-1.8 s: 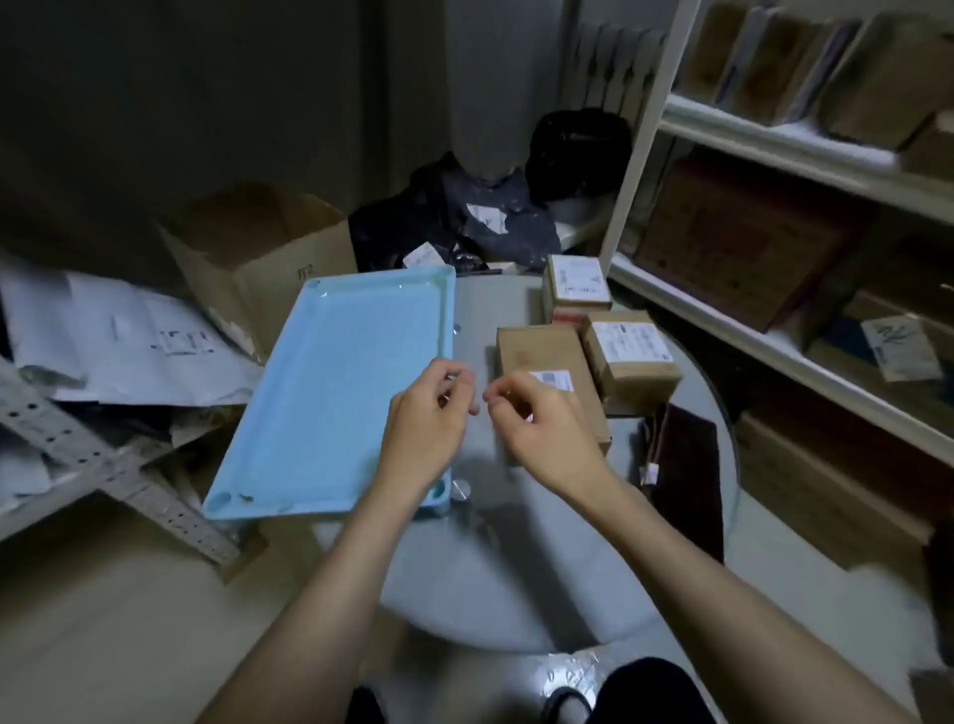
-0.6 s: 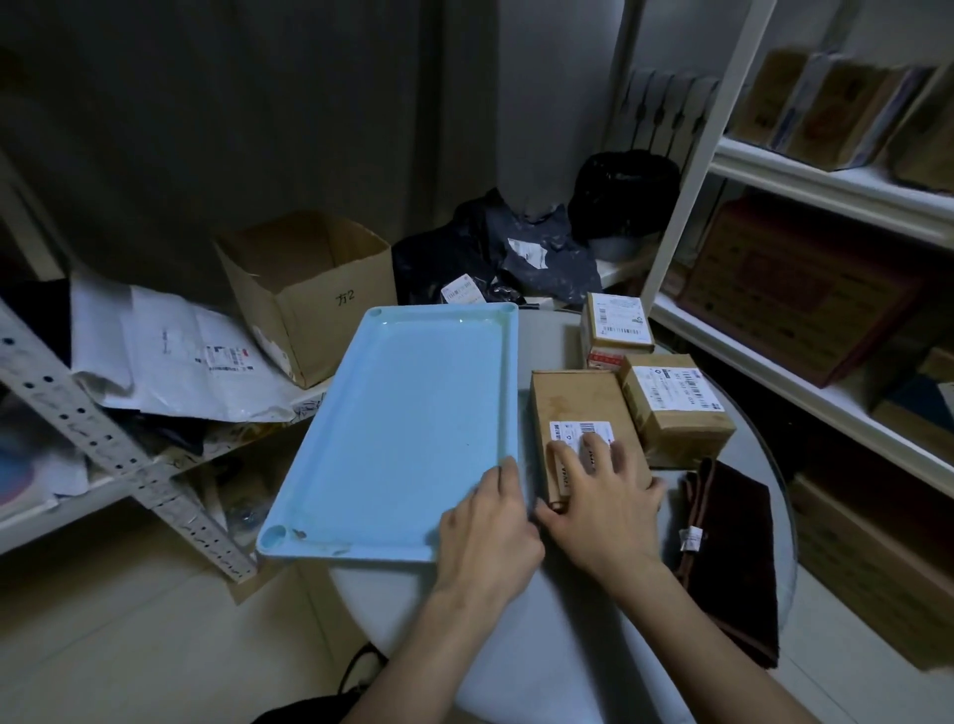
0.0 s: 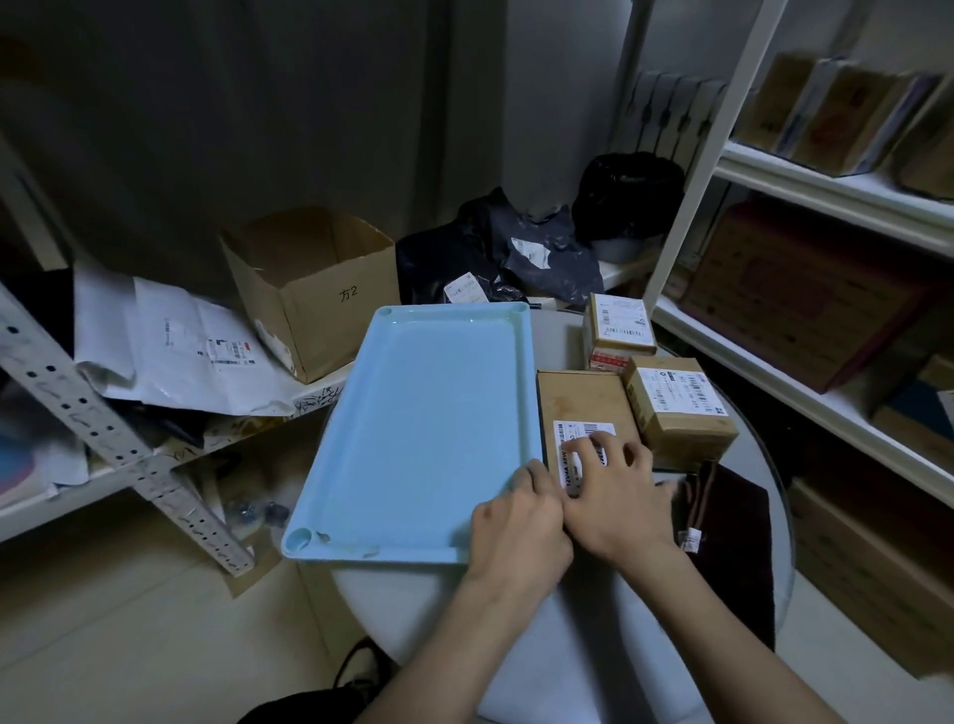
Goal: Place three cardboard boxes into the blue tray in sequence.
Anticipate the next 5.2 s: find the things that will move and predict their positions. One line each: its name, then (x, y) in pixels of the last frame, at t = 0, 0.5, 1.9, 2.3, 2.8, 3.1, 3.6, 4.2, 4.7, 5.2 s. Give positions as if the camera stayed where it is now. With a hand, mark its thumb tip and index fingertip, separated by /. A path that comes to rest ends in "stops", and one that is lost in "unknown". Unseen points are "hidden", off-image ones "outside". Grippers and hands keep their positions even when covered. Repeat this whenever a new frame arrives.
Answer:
long flat cardboard box with barcode label: (590, 428) (589, 422) (492, 377) (466, 398) (474, 449) (466, 458) (466, 468) stops
small taped cardboard box with white label: (681, 409) (681, 409) (681, 409) (681, 409) (681, 409) (681, 409) (681, 375) (599, 363) (524, 284) (485, 321)
left hand: (543, 514)/(536, 465) (422, 469)/(426, 454) (434, 391)/(417, 369) (446, 423)/(428, 397) (436, 458)/(426, 476) (532, 419)/(521, 389) (652, 392)/(632, 359) (547, 358)/(539, 347) (516, 308)/(494, 290) (469, 319)/(473, 347)
right hand: (548, 470)/(566, 448) (562, 463)/(586, 435) (520, 406)/(511, 376) (453, 451)/(442, 422) (461, 502)/(456, 493) (591, 416)/(603, 389) (674, 389)/(689, 352) (633, 384)/(585, 374) (526, 304)/(560, 266) (481, 337)/(475, 323)

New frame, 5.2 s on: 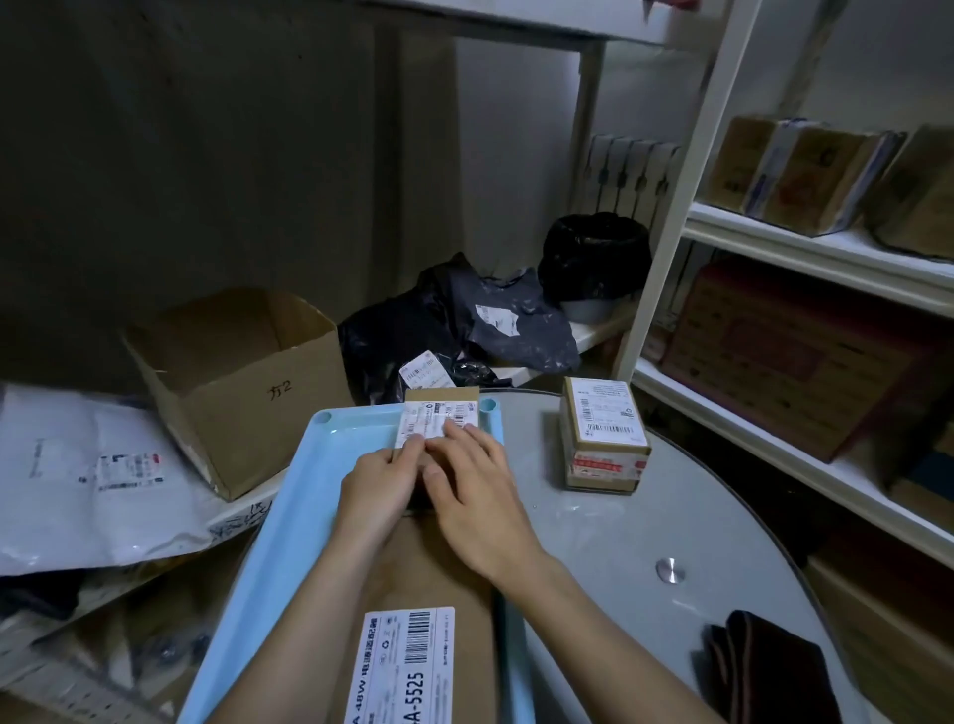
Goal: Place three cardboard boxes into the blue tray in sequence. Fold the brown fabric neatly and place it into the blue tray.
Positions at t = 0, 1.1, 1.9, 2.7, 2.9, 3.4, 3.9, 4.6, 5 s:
small cardboard box with red and white tape: (604, 433) (598, 408) (564, 460) (407, 553) (401, 558) stops
dark brown cloth: (775, 679) (775, 679) (775, 679) (775, 679) (775, 679) (733, 690) (632, 645) (648, 656) (627, 603)
left hand: (417, 429)/(426, 460) (572, 417)/(562, 384) (485, 456)/(484, 412) (358, 537)/(396, 538) (347, 545)/(373, 530) (737, 688)/(748, 616) (705, 646)/(681, 642) (686, 692)/(611, 595) (573, 616)/(571, 521)
right hand: (431, 459)/(424, 436) (572, 425)/(591, 390) (612, 483)/(540, 459) (399, 571)/(390, 522) (401, 586)/(390, 522) outside/(753, 654) (733, 642)/(706, 591) (774, 691)/(731, 632) (765, 700)/(732, 633)

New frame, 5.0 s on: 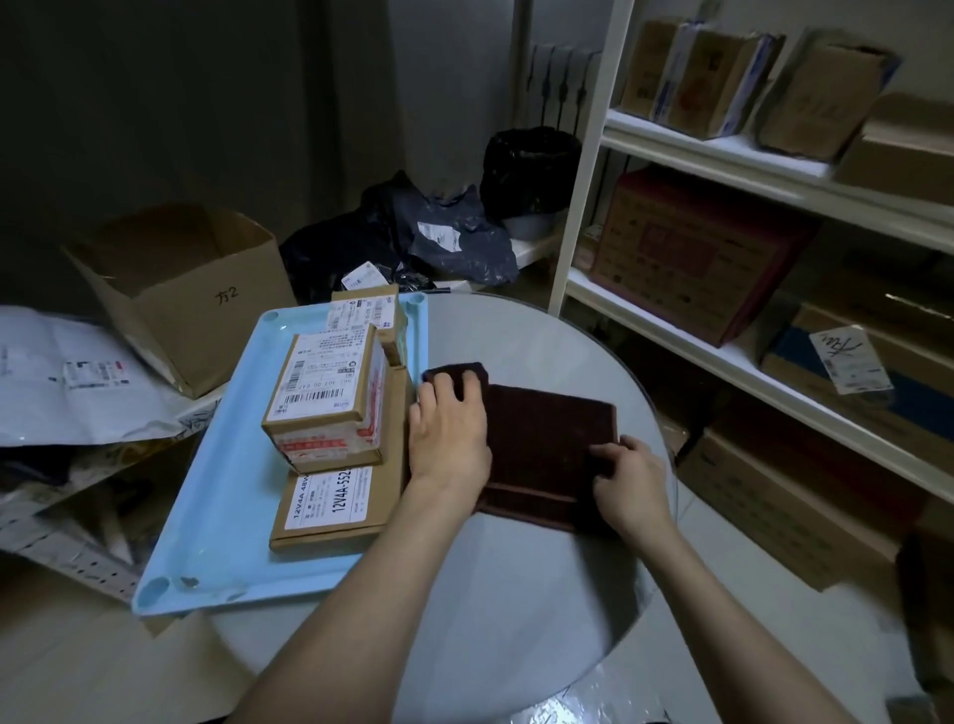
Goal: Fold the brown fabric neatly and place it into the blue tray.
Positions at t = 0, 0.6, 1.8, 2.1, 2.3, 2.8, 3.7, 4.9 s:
dark brown cloth: (534, 451) (539, 462) (574, 473) (536, 467) (550, 462) (516, 447) (535, 400) (524, 384)
left hand: (467, 434)/(466, 367) (498, 462)/(491, 461) (461, 442)/(475, 424) (443, 510)/(462, 487) (447, 502)/(465, 480) (450, 481)/(458, 468) (446, 473)/(441, 473) (450, 476)/(440, 479)
right hand: (606, 483)/(593, 447) (560, 470)/(572, 490) (525, 449)/(539, 408) (454, 468)/(461, 430) (494, 440)/(500, 400) (441, 439)/(433, 401) (449, 399)/(457, 368) (459, 379)/(450, 355)

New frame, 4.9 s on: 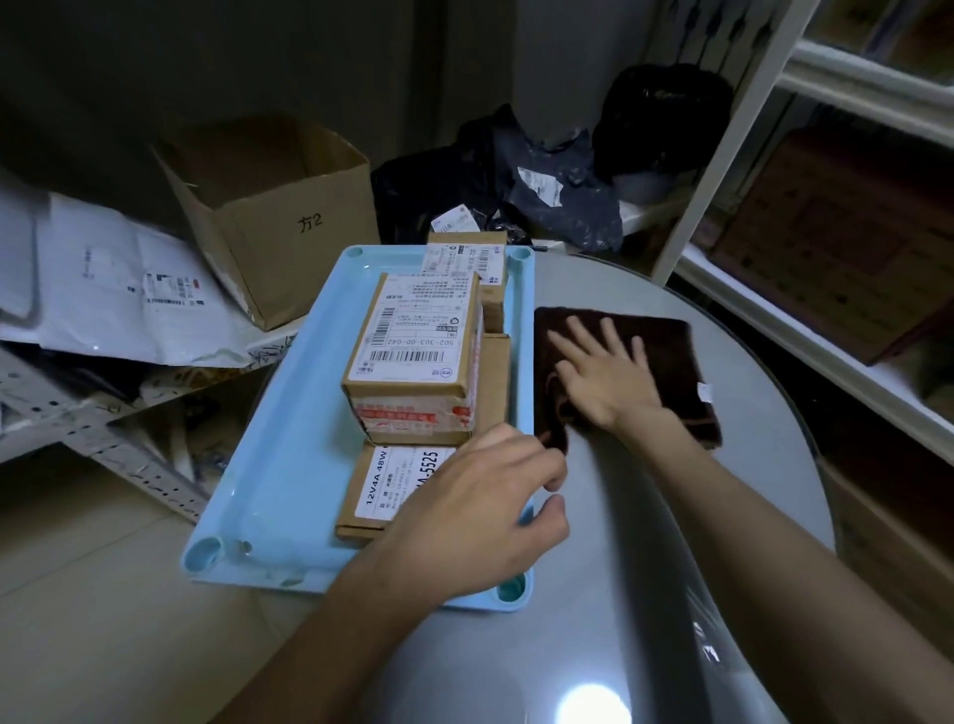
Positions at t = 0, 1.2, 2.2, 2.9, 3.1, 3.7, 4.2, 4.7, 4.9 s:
dark brown cloth: (623, 373) (639, 504) (678, 489) (689, 546) (708, 565) (738, 459) (633, 412) (645, 429) (889, 210)
left hand: (565, 492)/(549, 491) (561, 501)/(543, 497) (559, 496)/(545, 501) (556, 497)/(555, 495) (561, 496)/(560, 487) (668, 451)/(651, 386) (570, 325)/(589, 315) (590, 330)/(599, 324) (575, 246)/(618, 181)
right hand: (561, 359)/(551, 328) (556, 500)/(557, 436) (644, 454)/(658, 407) (666, 547)/(636, 490) (525, 592)/(571, 518) (839, 316)/(775, 307) (692, 438)/(652, 367) (708, 439)/(713, 324) (866, 270)/outside

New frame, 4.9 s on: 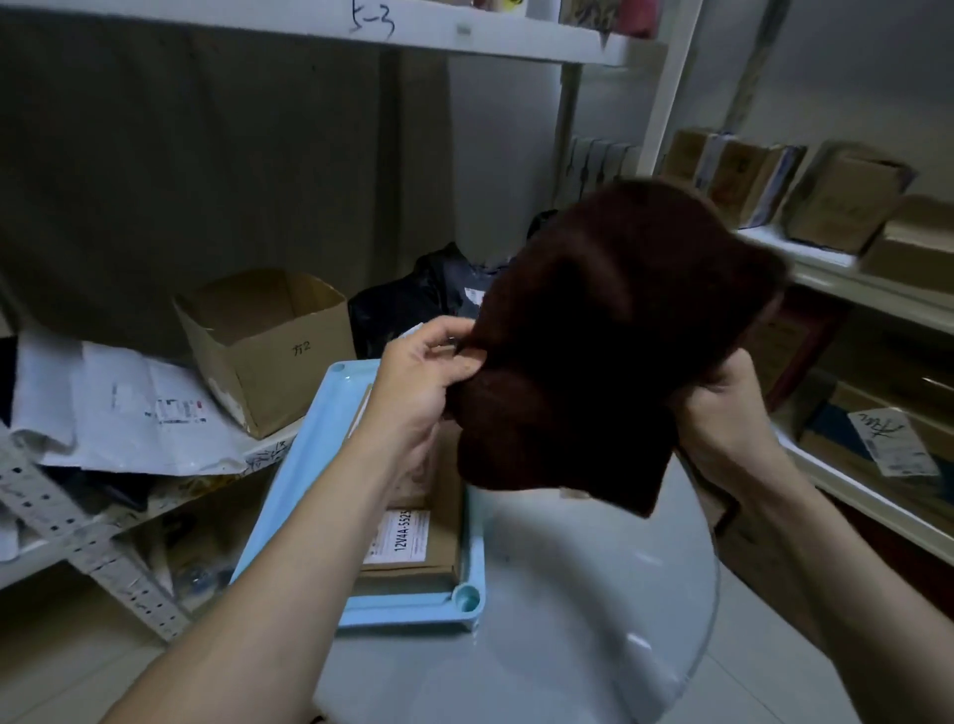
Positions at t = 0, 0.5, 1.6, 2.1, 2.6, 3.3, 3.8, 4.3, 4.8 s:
dark brown cloth: (611, 346) (535, 449) (572, 571) (579, 523) (579, 501) (560, 464) (553, 458) (568, 442) (589, 471)
left hand: (482, 367)/(495, 337) (452, 355)/(471, 344) (537, 500)/(550, 486) (502, 523)/(512, 504) (505, 524)/(508, 502) (505, 518)/(507, 494) (503, 518)/(506, 494) (503, 520)/(506, 496) (499, 527)/(508, 501)
right hand: (618, 371)/(632, 365) (596, 357)/(580, 360) (554, 550)/(548, 512) (550, 518)/(544, 477) (545, 498)/(537, 462) (521, 459)/(524, 431) (515, 457)/(515, 427) (534, 439)/(536, 413) (555, 471)/(553, 437)

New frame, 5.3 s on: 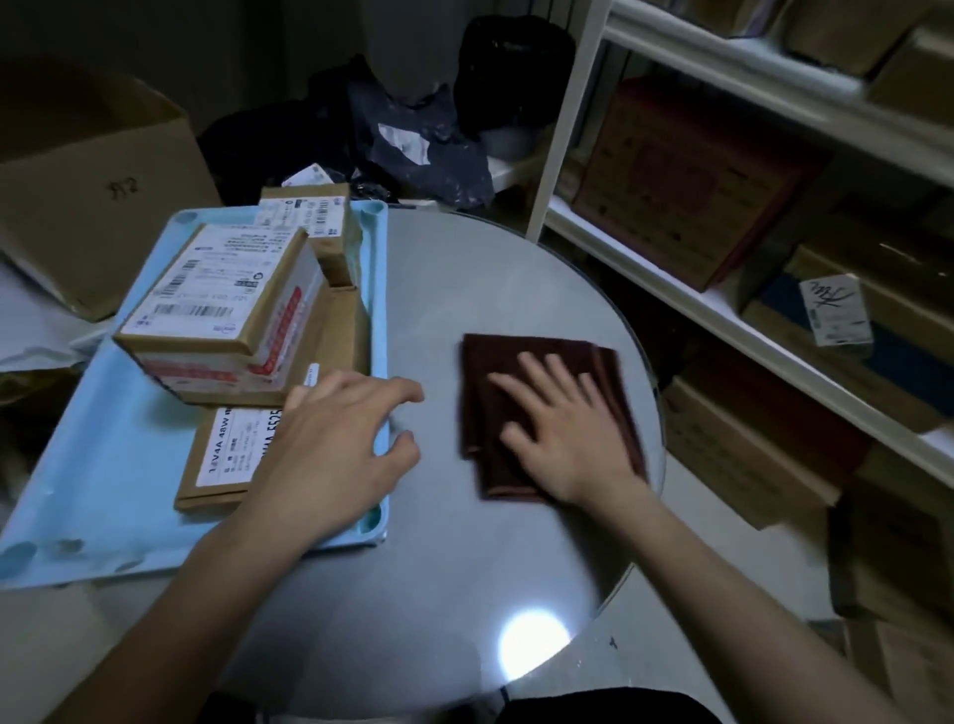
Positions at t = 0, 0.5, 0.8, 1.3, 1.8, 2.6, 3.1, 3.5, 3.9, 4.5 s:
dark brown cloth: (549, 415) (525, 462) (496, 386) (525, 379) (544, 364) (518, 336) (440, 410) (463, 359) (207, 312) (101, 410)
left hand: (411, 428)/(424, 394) (407, 419)/(416, 400) (407, 426)/(422, 404) (407, 425)/(422, 405) (407, 422)/(424, 401) (408, 383)/(417, 354) (357, 318)/(369, 275) (423, 312)/(455, 297) (162, 225)/(185, 222) (109, 374)/(113, 368)
right hand: (507, 427)/(497, 372) (478, 480)/(465, 417) (436, 381)/(446, 336) (466, 376)/(476, 332) (491, 355)/(499, 317) (574, 279)/(533, 269) (527, 342)/(470, 375) (458, 292)/(410, 302) (157, 262)/(206, 205) (99, 482)/(97, 419)

